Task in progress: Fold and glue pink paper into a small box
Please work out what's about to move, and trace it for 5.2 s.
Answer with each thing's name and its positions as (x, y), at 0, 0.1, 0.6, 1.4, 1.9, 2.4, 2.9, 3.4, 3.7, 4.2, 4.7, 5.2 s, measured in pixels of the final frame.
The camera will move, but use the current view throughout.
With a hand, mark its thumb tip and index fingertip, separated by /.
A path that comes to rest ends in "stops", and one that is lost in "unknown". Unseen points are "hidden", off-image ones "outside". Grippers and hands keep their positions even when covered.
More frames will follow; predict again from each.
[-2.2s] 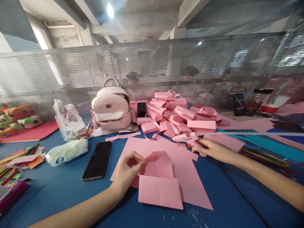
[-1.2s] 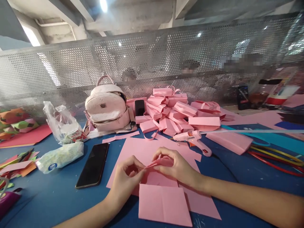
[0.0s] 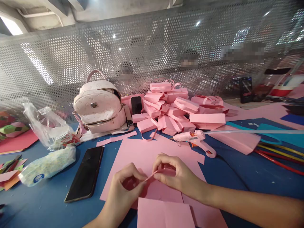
partly folded pink paper box: (162, 200) (162, 200) (162, 201) (162, 205) stops
left hand: (149, 178)/(145, 185) (149, 178)/(144, 186) (149, 179)/(145, 185) (150, 180)/(147, 185) (148, 183)/(147, 188) (149, 183)/(147, 186) (149, 184)/(147, 186) (148, 183)/(147, 187) (148, 184)/(147, 187) (148, 185)/(147, 189) (150, 183)/(149, 186) (149, 182)/(147, 187)
right hand: (155, 175)/(155, 176) (154, 175)/(156, 176) (155, 175)/(156, 177) (154, 181)/(157, 182) (154, 181)/(157, 184) (153, 182)/(157, 184) (152, 183)/(157, 186) (153, 182)/(157, 185) stops

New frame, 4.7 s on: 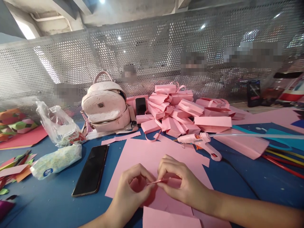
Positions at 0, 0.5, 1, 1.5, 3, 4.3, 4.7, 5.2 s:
left hand: (154, 182)/(154, 186) (154, 182)/(152, 187) (154, 182)/(151, 188) (155, 182)/(153, 186) (154, 185)/(154, 191) (158, 188)/(155, 197) stops
right hand: (158, 181)/(161, 185) (160, 180)/(162, 184) (159, 179)/(162, 183) (157, 180)/(161, 184) (159, 183)/(165, 188) (159, 189)/(164, 193) (158, 190)/(163, 195) (158, 191)/(162, 194)

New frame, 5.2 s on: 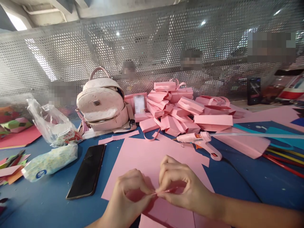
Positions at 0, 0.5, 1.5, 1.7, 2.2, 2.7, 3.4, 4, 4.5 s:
right hand: (156, 194)/(161, 198) (155, 193)/(160, 197) (156, 191)/(155, 192) (156, 191)/(156, 194) (156, 192)/(153, 188) (173, 172)/(155, 186) (160, 168)/(158, 181) (158, 177)/(160, 182) (159, 179)/(170, 181)

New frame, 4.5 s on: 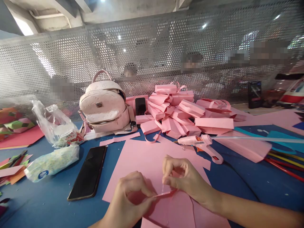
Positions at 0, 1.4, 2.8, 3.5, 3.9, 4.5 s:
right hand: (161, 181)/(171, 183) (160, 176)/(161, 188) (160, 182)/(168, 182) (160, 177)/(166, 180) (161, 173)/(164, 186) (162, 167)/(172, 180)

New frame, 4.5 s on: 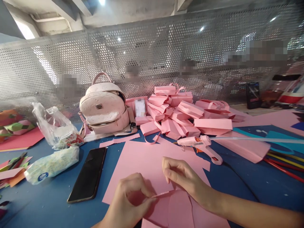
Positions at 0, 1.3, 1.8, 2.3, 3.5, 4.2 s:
partly folded pink paper box: (169, 213) (169, 223) outside outside (168, 207) (168, 207)
left hand: (155, 196)/(152, 203) (157, 195)/(152, 205) (157, 193)/(149, 202) (154, 191)/(148, 201) (155, 183)/(143, 205) (155, 184)/(142, 205)
right hand: (161, 168)/(171, 181) (173, 204)/(214, 210) unknown

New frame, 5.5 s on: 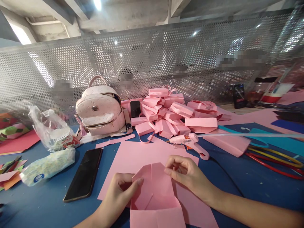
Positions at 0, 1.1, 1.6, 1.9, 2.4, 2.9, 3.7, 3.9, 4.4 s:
left hand: (144, 176)/(133, 197) (145, 177)/(134, 200) (147, 179)/(134, 201) (148, 181)/(135, 201) (149, 184)/(134, 202) (148, 182)/(135, 200) (148, 183)/(136, 202) (147, 177)/(135, 204) (145, 180)/(134, 206)
right hand: (163, 168)/(168, 173) (163, 169)/(169, 174) (162, 169)/(169, 176) (163, 170)/(172, 177) (161, 171)/(172, 179) (161, 173)/(167, 181) (160, 176)/(178, 185) (158, 182)/(181, 188) (158, 186)/(180, 192)

